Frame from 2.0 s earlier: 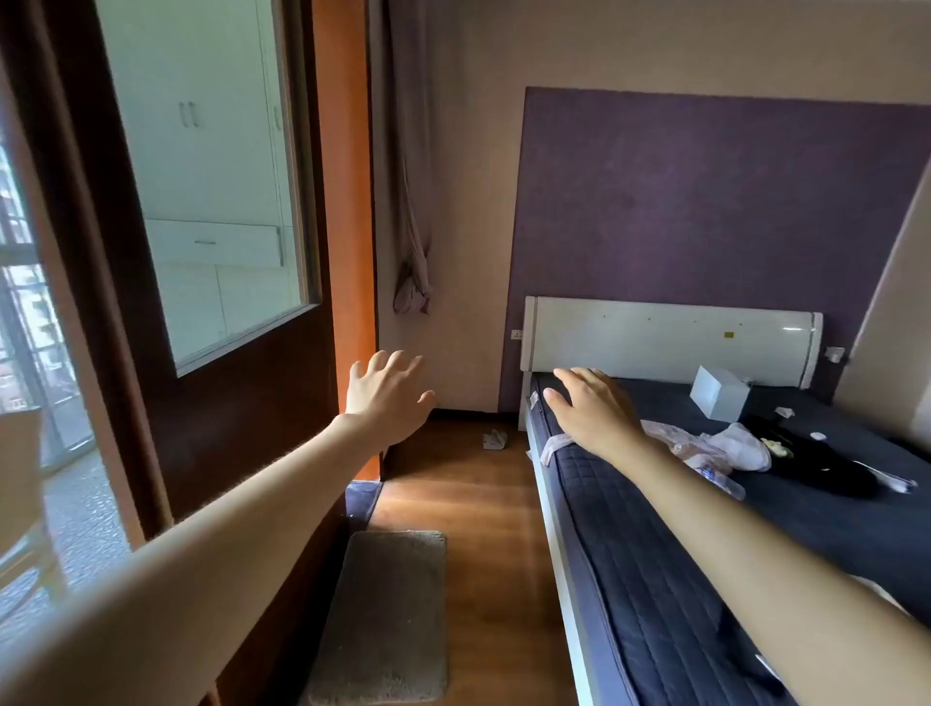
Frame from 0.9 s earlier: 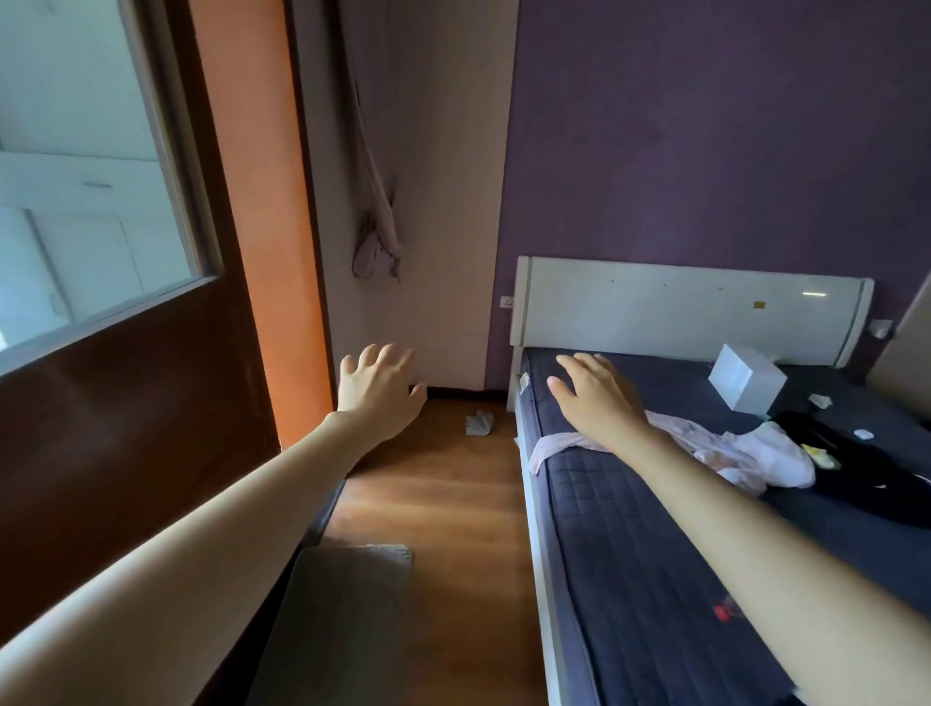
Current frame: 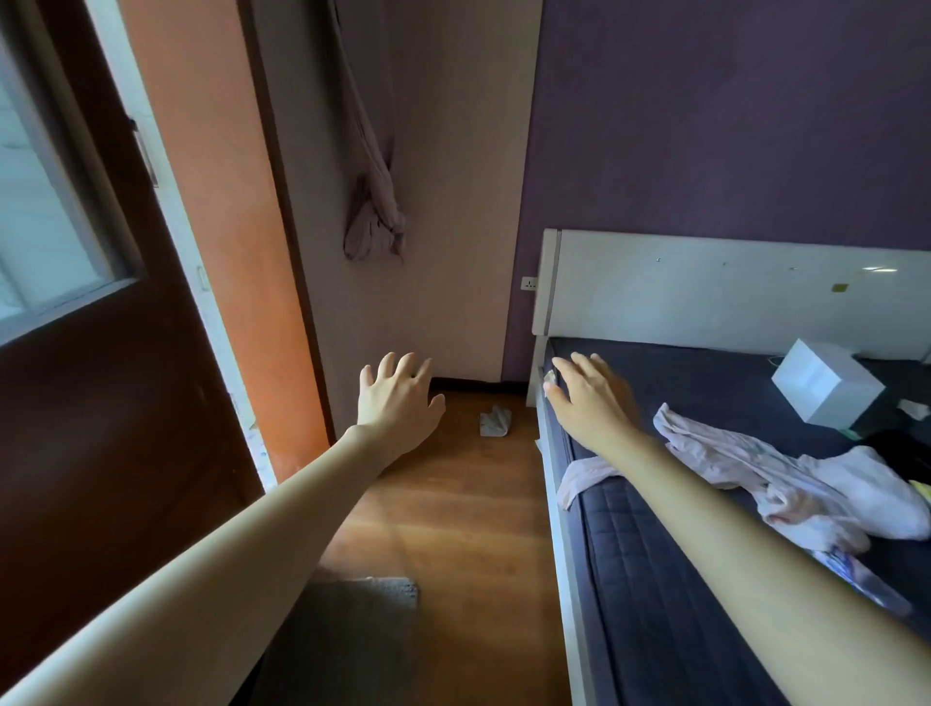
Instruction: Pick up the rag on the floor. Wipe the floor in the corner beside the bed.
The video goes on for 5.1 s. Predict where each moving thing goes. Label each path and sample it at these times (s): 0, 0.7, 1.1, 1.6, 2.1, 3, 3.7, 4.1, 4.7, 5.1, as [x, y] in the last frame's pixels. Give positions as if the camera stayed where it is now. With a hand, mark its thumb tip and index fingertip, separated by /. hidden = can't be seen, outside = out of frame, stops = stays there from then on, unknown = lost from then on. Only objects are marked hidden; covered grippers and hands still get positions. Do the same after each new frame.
left hand: [440, 390]/[429, 354] [477, 328]/[466, 307] [482, 318]/[472, 301] [468, 290]/[461, 282] [481, 287]/[475, 278] [471, 292]/[464, 287] [464, 348]/[458, 345] [470, 394]/[465, 390] [471, 429]/[467, 423] [473, 417]/[468, 415]
right hand: [551, 379]/[558, 364] [550, 317]/[553, 306] [543, 311]/[544, 302] [515, 285]/[518, 278] [522, 282]/[524, 278] [506, 291]/[507, 289] [493, 348]/[495, 343] [492, 398]/[497, 390] [489, 424]/[496, 414] [497, 413]/[495, 415]

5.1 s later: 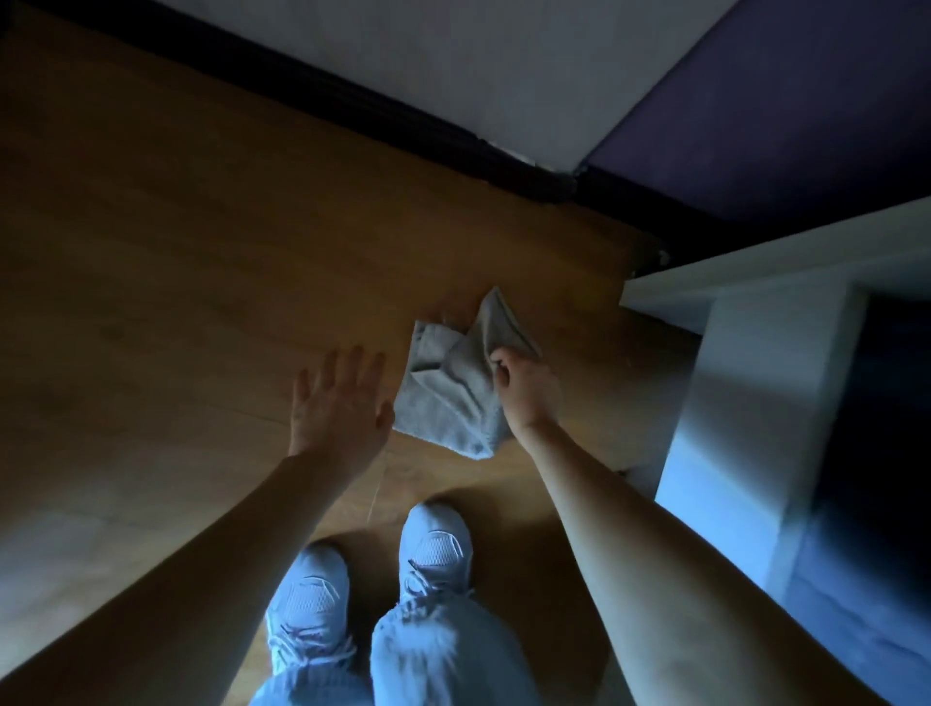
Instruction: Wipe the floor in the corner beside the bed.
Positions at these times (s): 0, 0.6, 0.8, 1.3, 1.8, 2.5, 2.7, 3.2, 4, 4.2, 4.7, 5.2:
gray cloth rag: [465, 383] [457, 382] [454, 373] [494, 318] [479, 267] [517, 251] [506, 276] [540, 269] [558, 269] [547, 269] [552, 275] [551, 285]
left hand: [380, 415]/[371, 370] [381, 426]/[374, 377] [385, 434]/[380, 389] [395, 359]/[379, 290] [404, 356]/[392, 291] [456, 301]/[430, 258] [461, 307]/[439, 264] [456, 321]/[437, 285] [462, 330]/[437, 297] stops
right hand: [499, 362]/[493, 354] [447, 395]/[474, 346] [465, 371]/[479, 346] [515, 318]/[530, 284] [498, 259]/[512, 231] [531, 239]/[531, 209] [513, 265]/[508, 245] [518, 273]/[553, 236] [563, 254]/[589, 220] [548, 255]/[567, 221] [543, 263]/[569, 220] [548, 292]/[545, 248]

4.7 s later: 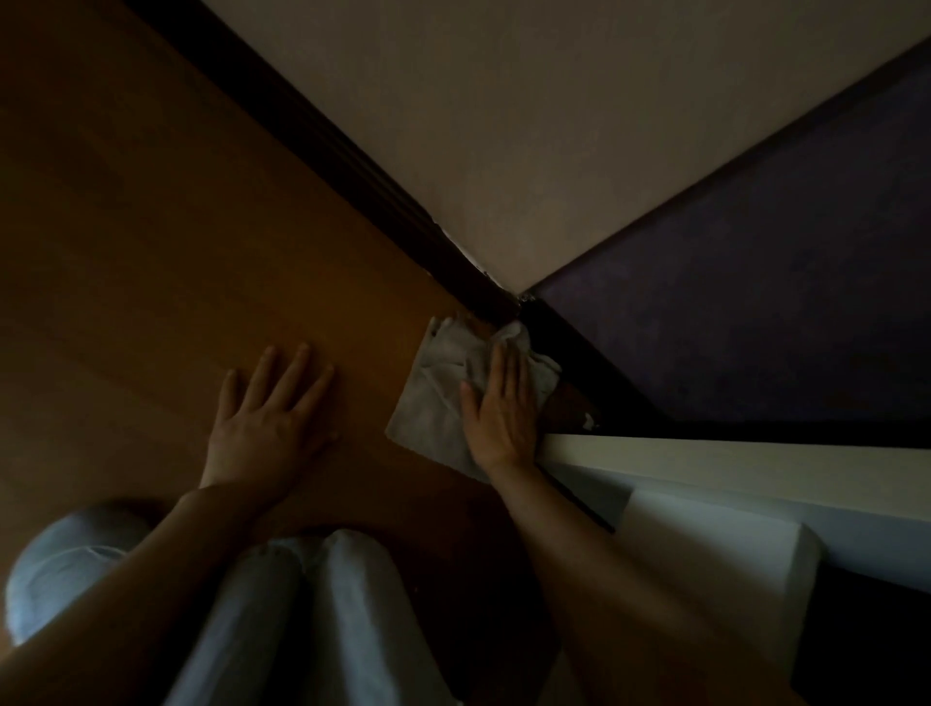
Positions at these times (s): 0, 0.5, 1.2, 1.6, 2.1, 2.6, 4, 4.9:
gray cloth rag: [468, 396] [464, 406] [473, 409] [469, 396] [477, 393] [482, 398] [360, 326] [430, 351]
left hand: [338, 432]/[325, 375] [338, 430]/[327, 373] [335, 430]/[326, 371] [337, 430]/[327, 371] [336, 432]/[329, 372] [335, 433]/[328, 373] [282, 422]/[262, 369] [275, 420]/[252, 366]
right hand: [463, 379]/[504, 345] [458, 413]/[471, 364] [461, 386]/[493, 359] [461, 376]/[498, 348] [467, 373]/[499, 340] [485, 380]/[516, 353] [352, 348]/[359, 297] [425, 369]/[432, 327]

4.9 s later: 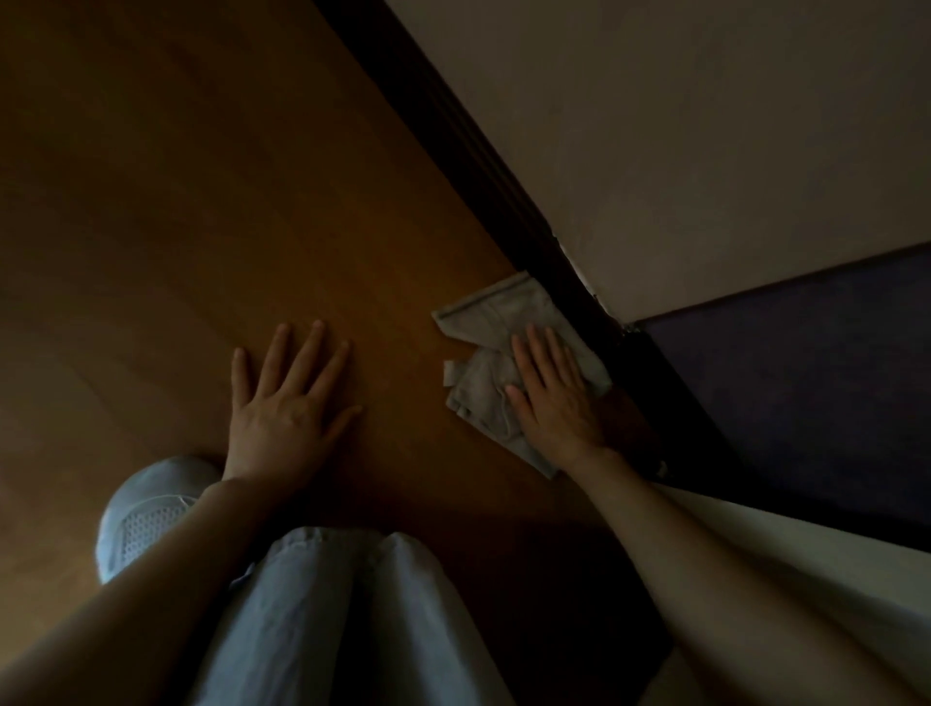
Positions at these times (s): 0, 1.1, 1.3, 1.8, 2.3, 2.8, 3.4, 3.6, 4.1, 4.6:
gray cloth rag: [515, 364] [483, 324] [505, 362] [445, 275] [370, 184] [427, 258] [460, 298] [448, 279] [407, 234] [393, 219]
left hand: [359, 405]/[345, 347] [359, 404]/[345, 344] [358, 405]/[342, 345] [323, 368]/[312, 301] [253, 270]/[228, 203] [248, 272]/[225, 220] [253, 280]/[233, 233] [254, 280]/[230, 218] [256, 280]/[221, 210] [254, 280]/[234, 233]
right hand: [508, 382]/[520, 340] [480, 344]/[491, 297] [501, 377]/[509, 336] [450, 295]/[456, 251] [363, 199]/[375, 148] [425, 274]/[439, 233] [462, 316]/[472, 273] [447, 295]/[458, 241] [417, 256]/[424, 202] [397, 241]/[412, 196]

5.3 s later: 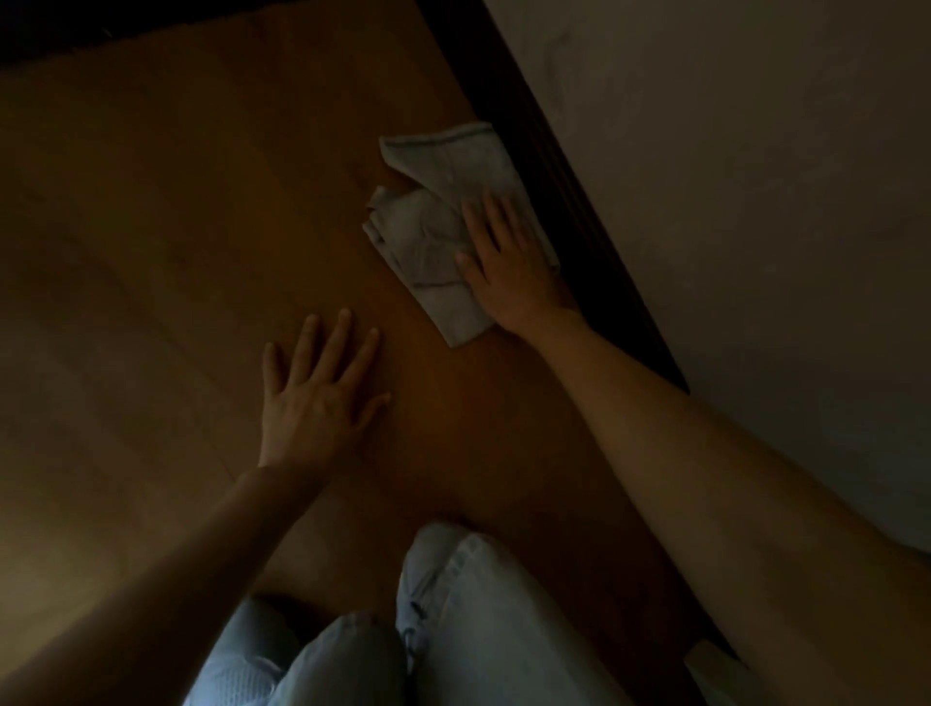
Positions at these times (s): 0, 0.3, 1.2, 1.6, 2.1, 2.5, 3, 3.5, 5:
gray cloth rag: [455, 226] [506, 313] [450, 211] [474, 256] [459, 228] [519, 338] [455, 227] [402, 127] [368, 69]
left hand: [387, 393]/[371, 338] [376, 312]/[348, 260] [367, 305]/[346, 259] [368, 306]/[346, 258] [372, 301]/[349, 246] [372, 300]/[349, 242] [372, 302]/[351, 256] stops
right hand: [460, 252]/[474, 202] [510, 330]/[525, 289] [453, 228]/[465, 182] [484, 284]/[491, 239] [468, 260]/[479, 207] [524, 353]/[532, 310] [461, 249]/[475, 207] [411, 157]/[424, 111] [370, 66]/[385, 17]

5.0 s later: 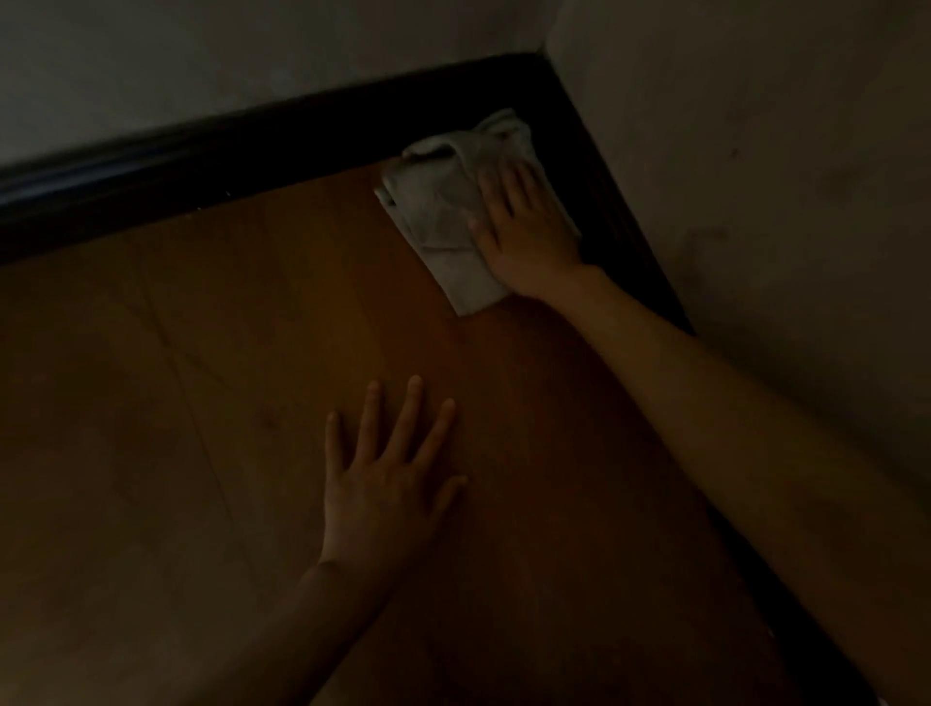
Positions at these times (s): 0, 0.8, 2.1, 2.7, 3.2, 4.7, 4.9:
gray cloth rag: [470, 214] [488, 241] [460, 212] [467, 218] [437, 241] [459, 216] [459, 212]
left hand: [461, 476]/[441, 409] [459, 476]/[439, 412] [392, 437]/[364, 367] [366, 445]/[324, 357] [362, 452]/[328, 372] [363, 463]/[328, 369] [362, 461]/[329, 368]
right hand: [474, 215]/[492, 166] [489, 256]/[511, 205] [460, 212]/[477, 166] [483, 227]/[477, 176] [438, 219]/[453, 194] [438, 211]/[457, 179] [441, 212]/[467, 158]

